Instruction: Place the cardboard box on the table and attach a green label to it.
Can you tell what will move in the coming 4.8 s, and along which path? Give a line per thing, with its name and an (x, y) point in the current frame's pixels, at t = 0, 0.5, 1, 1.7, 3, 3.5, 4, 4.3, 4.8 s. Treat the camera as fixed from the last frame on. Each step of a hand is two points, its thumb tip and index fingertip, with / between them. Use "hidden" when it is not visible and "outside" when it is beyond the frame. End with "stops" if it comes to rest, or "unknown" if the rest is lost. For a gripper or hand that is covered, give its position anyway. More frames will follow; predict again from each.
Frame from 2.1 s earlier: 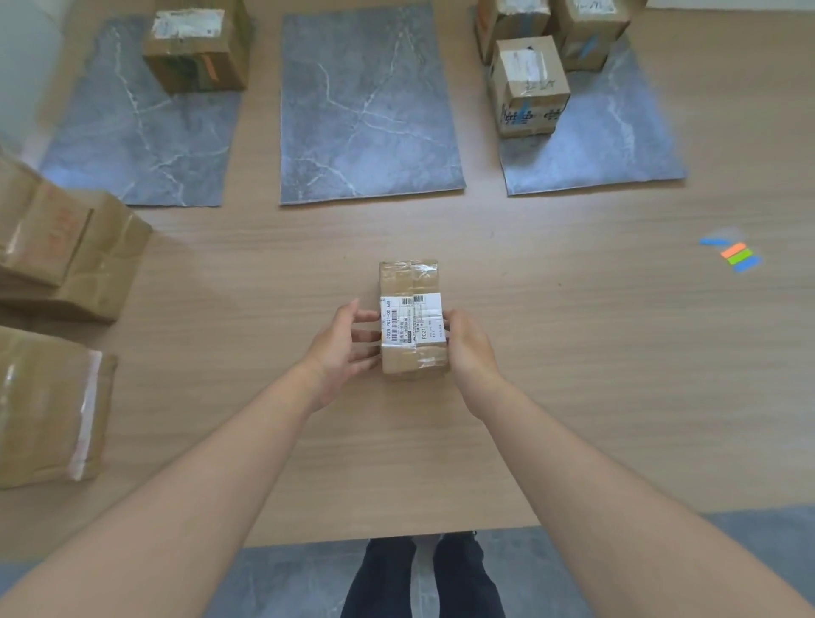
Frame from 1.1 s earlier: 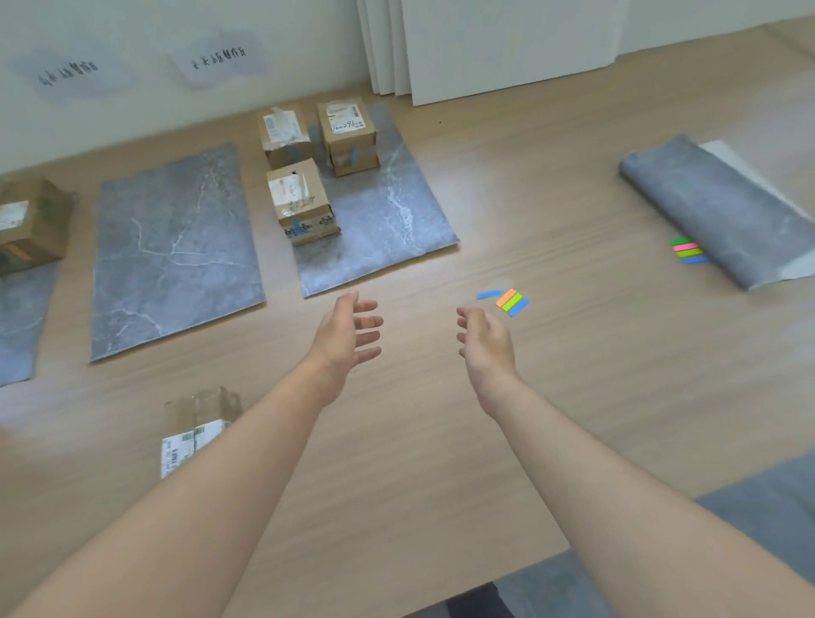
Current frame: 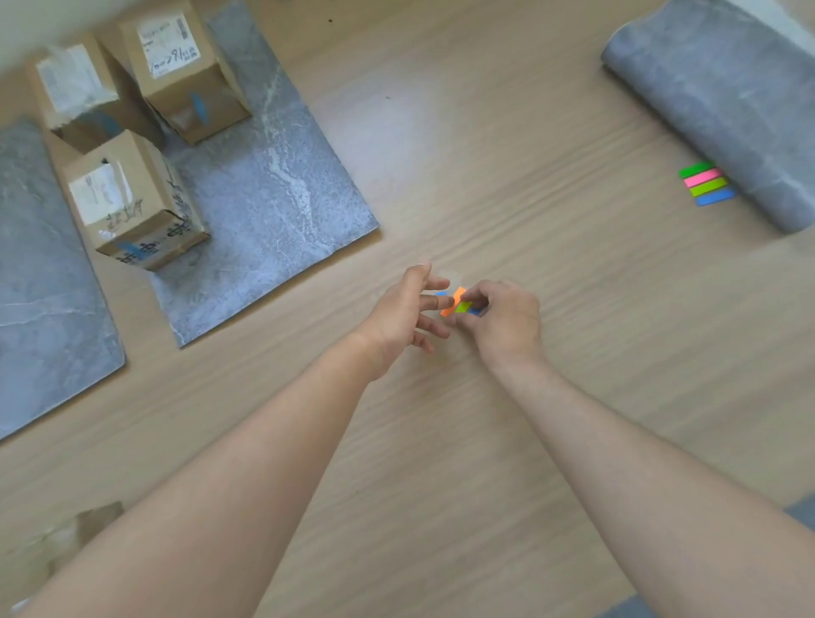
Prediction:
green sticky label: (462, 307) (457, 315) (463, 311) (462, 312) (182, 532) outside outside outside outside
left hand: (422, 267)/(448, 288) (421, 276)/(448, 299) (438, 282)/(459, 313) (443, 288)/(462, 315) (183, 531)/(196, 535) outside outside outside outside
right hand: (448, 316)/(461, 303) (466, 312)/(463, 310) (467, 317)/(461, 311) (466, 301)/(464, 303) (229, 540)/(203, 532) outside outside outside outside

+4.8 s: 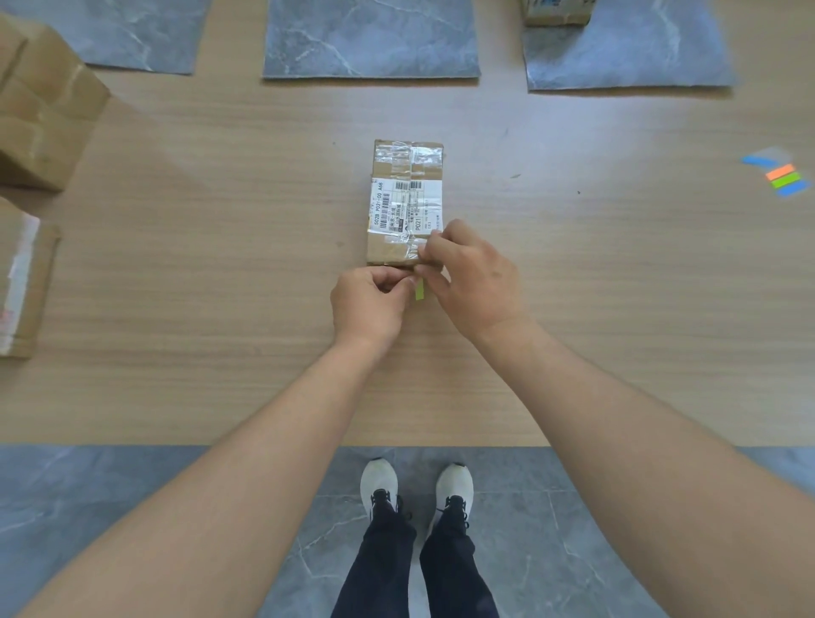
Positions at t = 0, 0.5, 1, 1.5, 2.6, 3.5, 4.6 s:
small taped cardboard box: (406, 206) (406, 206) (412, 211) (381, 107) outside outside outside
green sticky label: (419, 287) (415, 278) (420, 275) (382, 182) outside outside outside
left hand: (413, 276)/(415, 282) (353, 263)/(359, 270) (339, 222)/(381, 225) (251, 60)/(330, 87) outside outside outside
right hand: (422, 265)/(430, 261) (430, 268)/(429, 261) (445, 224)/(448, 214) (436, 89)/(407, 92) outside outside outside

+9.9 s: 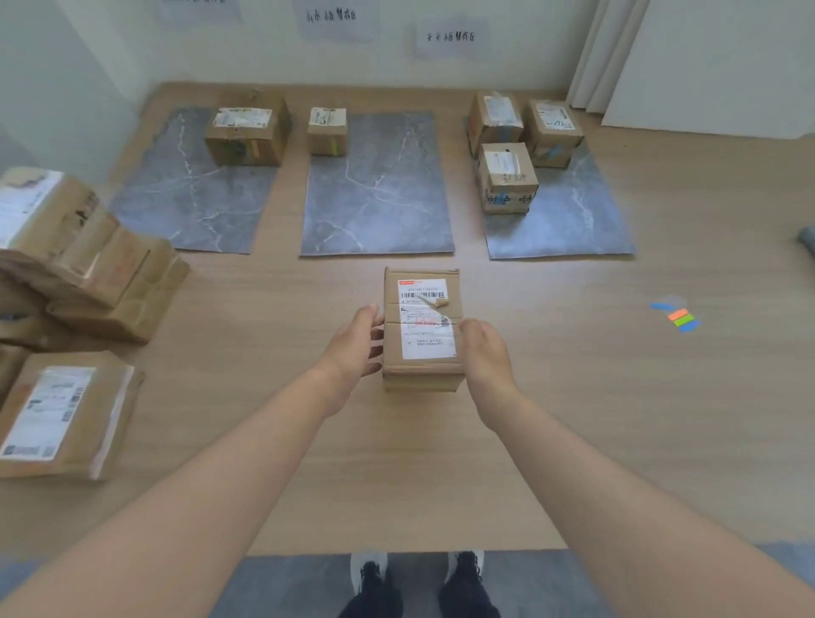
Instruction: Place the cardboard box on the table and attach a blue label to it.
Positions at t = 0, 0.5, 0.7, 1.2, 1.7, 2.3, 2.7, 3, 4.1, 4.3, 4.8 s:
cardboard box with torn red-and-white shipping label: (423, 327) (420, 350) (417, 334) stops
left hand: (373, 307)/(400, 319) (374, 340)/(390, 346) (374, 321)/(384, 323) (496, 249)/(503, 254) (663, 263)/(656, 274) (693, 260)/(689, 275) (665, 264)/(663, 279) (656, 256)/(657, 272) (657, 258)/(657, 275) (659, 259)/(659, 276) (671, 267)/(670, 282)
right hand: (465, 325)/(448, 330) (459, 352)/(448, 348) (472, 340)/(465, 337) (587, 297)/(573, 290) (694, 306)/(680, 298) (707, 307)/(701, 298) (659, 299)/(668, 297) (651, 301)/(667, 299) (664, 303)/(666, 303) (669, 306)/(663, 303) (670, 305)/(681, 304)

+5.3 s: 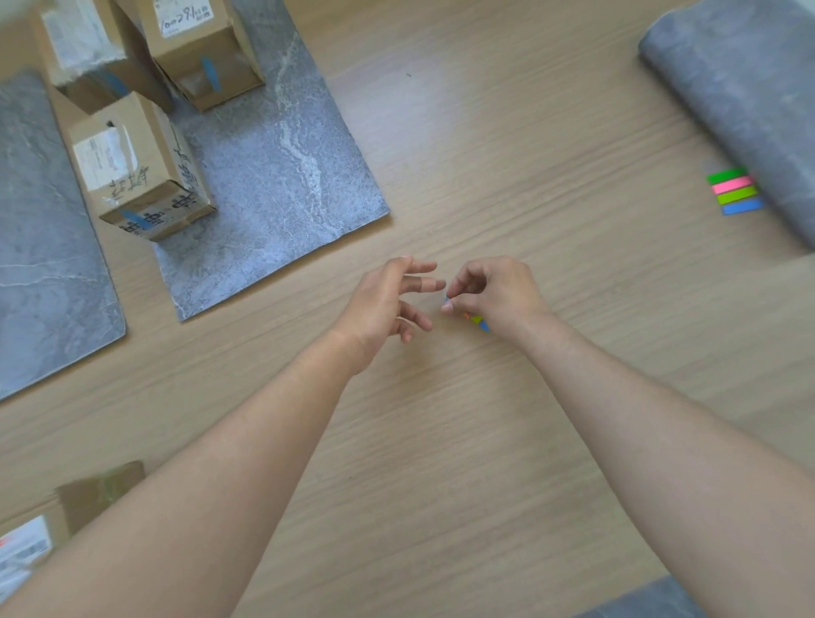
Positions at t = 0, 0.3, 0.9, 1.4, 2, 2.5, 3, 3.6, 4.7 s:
blue sticky label: (447, 302) (445, 300) (449, 296) (464, 293) (527, 273) (493, 299) (361, 468) outside outside
left hand: (404, 258)/(432, 270) (409, 254)/(436, 270) (430, 266)/(444, 276) (449, 278)/(445, 310) (432, 267)/(443, 282) (451, 302)/(456, 313) (365, 517)/(373, 503) outside outside
right hand: (442, 311)/(453, 299) (443, 312)/(452, 298) (449, 306)/(463, 288) (485, 293)/(492, 275) (543, 283)/(554, 272) (510, 317)/(535, 311) (375, 533)/(395, 539) outside outside

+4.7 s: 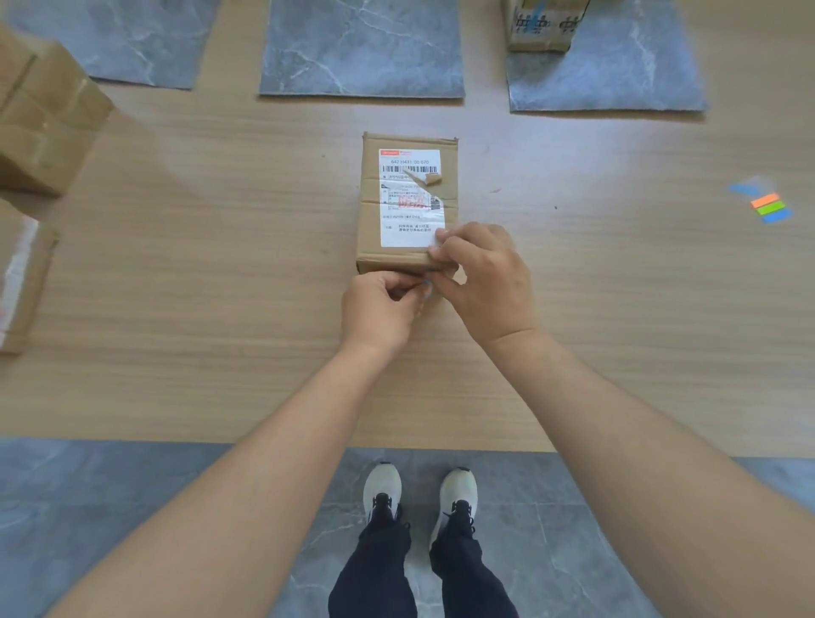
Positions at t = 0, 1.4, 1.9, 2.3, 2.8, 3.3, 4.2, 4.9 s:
cardboard box with torn red-and-white shipping label: (407, 206) outside outside outside outside outside outside hidden
blue sticky label: (427, 288) outside outside outside outside outside outside hidden
left hand: (428, 286)/(429, 294) outside unknown
right hand: (439, 275)/(443, 256) outside outside outside outside outside outside unknown

